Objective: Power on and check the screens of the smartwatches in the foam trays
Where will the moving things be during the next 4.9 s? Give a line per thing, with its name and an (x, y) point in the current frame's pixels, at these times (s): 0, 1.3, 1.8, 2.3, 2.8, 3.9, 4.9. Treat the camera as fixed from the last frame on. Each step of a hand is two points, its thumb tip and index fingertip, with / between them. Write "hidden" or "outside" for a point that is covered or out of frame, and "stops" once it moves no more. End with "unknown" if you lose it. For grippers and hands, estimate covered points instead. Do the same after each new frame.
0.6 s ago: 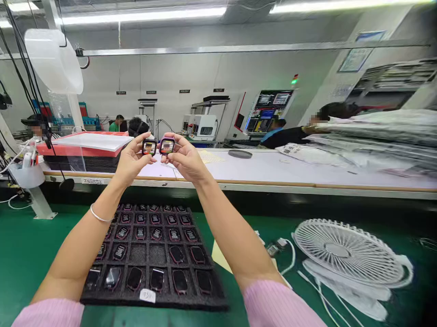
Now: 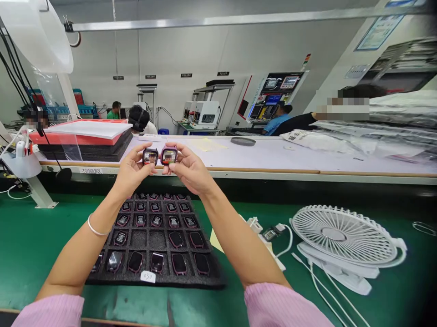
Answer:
purple smartwatch: (150, 157) (155, 201) (146, 198) (135, 195) (149, 200) (152, 204) (151, 205)
purple smartwatch: (169, 156) (169, 201) (177, 198) (187, 195) (163, 201) (164, 204) (164, 205)
left hand: (157, 167)/(152, 145) (158, 206)/(157, 194) unknown
right hand: (167, 167)/(165, 147) (167, 206)/(166, 194) unknown

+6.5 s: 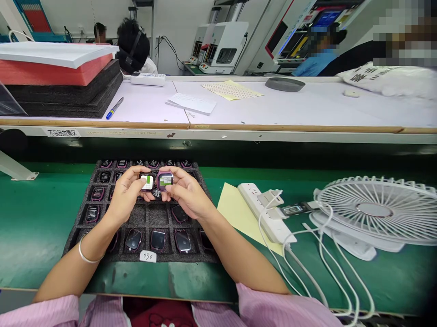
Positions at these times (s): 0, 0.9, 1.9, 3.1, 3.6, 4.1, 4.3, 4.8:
left hand: (148, 179)/(148, 172) (155, 181)/(148, 173) (155, 184)/(152, 170) (154, 182)/(153, 171) (155, 181)/(153, 172) (155, 183)/(153, 169) (155, 185)/(153, 167) (157, 189)/(154, 166)
right hand: (164, 189)/(160, 171) (164, 179)/(159, 171) (164, 179)/(162, 172) (167, 178)/(163, 172) (166, 177)/(163, 173) (162, 182)/(163, 172) (162, 187)/(163, 170) (162, 187)/(165, 169)

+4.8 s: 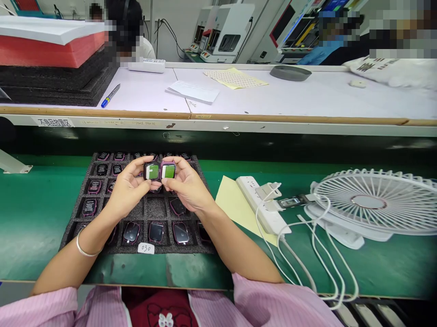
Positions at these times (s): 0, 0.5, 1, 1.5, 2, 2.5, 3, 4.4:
purple smartwatch: (152, 172) (152, 177) (152, 176) (152, 171) (152, 171) (150, 176) (141, 170) (136, 210)
purple smartwatch: (168, 172) (169, 177) (170, 176) (171, 173) (170, 172) (168, 176) (162, 172) (157, 206)
left hand: (156, 182)/(152, 158) (155, 172)/(151, 167) (153, 173)/(152, 164) (156, 181)/(151, 157) (153, 181)/(152, 156) (148, 169)/(151, 163) (140, 164)/(143, 155) (142, 214)/(138, 194)
right hand: (160, 180)/(164, 161) (164, 168)/(165, 168) (173, 160)/(165, 165) (176, 157)/(166, 162) (174, 159)/(165, 163) (163, 169)/(163, 167) (165, 179)/(159, 163) (205, 198)/(202, 191)

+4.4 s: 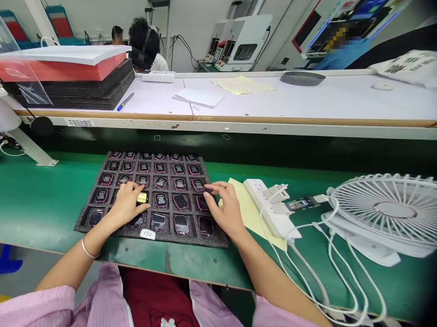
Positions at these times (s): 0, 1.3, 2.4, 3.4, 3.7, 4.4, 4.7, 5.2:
purple smartwatch: (180, 202) (173, 190) (145, 161) stops
purple smartwatch: (202, 203) (201, 192) (161, 156) (163, 159) stops
left hand: (147, 205)/(145, 188) (181, 187)/(178, 184) (153, 163)/(150, 150) (155, 162)/(150, 151) stops
right hand: (207, 192)/(204, 187) (194, 196)/(191, 194) (167, 157)/(159, 150) (169, 162)/(159, 152) stops

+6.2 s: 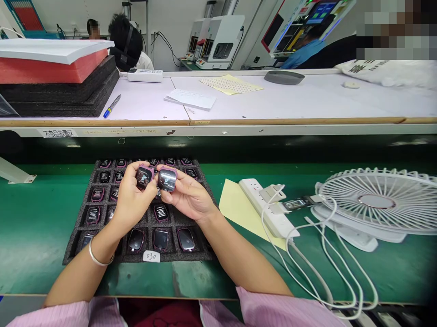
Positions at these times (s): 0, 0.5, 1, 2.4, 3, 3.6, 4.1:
purple smartwatch: (143, 177) (144, 178) (150, 173) (153, 175) (153, 176) (156, 179) (155, 179)
purple smartwatch: (167, 180) (166, 181) (175, 171) (172, 175) stops
left hand: (156, 179)/(148, 166) (157, 179)/(149, 166) (151, 165)/(149, 158) (157, 179)/(152, 166) (159, 183)/(153, 165) (155, 176)/(155, 168) (155, 178)/(153, 168)
right hand: (173, 181)/(159, 168) (173, 183)/(159, 169) (179, 164)/(171, 160) (168, 180)/(166, 164) (167, 186)/(167, 164) (168, 175)/(168, 167) (168, 181)/(168, 167)

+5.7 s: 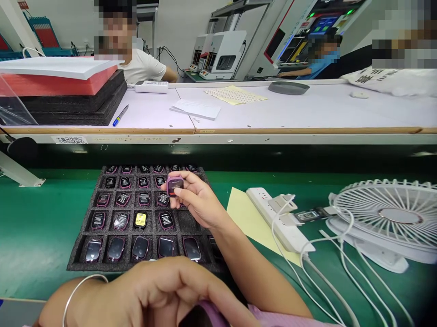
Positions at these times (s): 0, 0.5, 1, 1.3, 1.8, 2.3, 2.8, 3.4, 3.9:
purple smartwatch: (203, 317) (158, 234) (136, 193) (147, 177) (152, 179) (155, 178) stops
purple smartwatch: (175, 186) (173, 188) (175, 180) stops
right hand: (172, 190)/(170, 178) (176, 208)/(168, 177) unknown

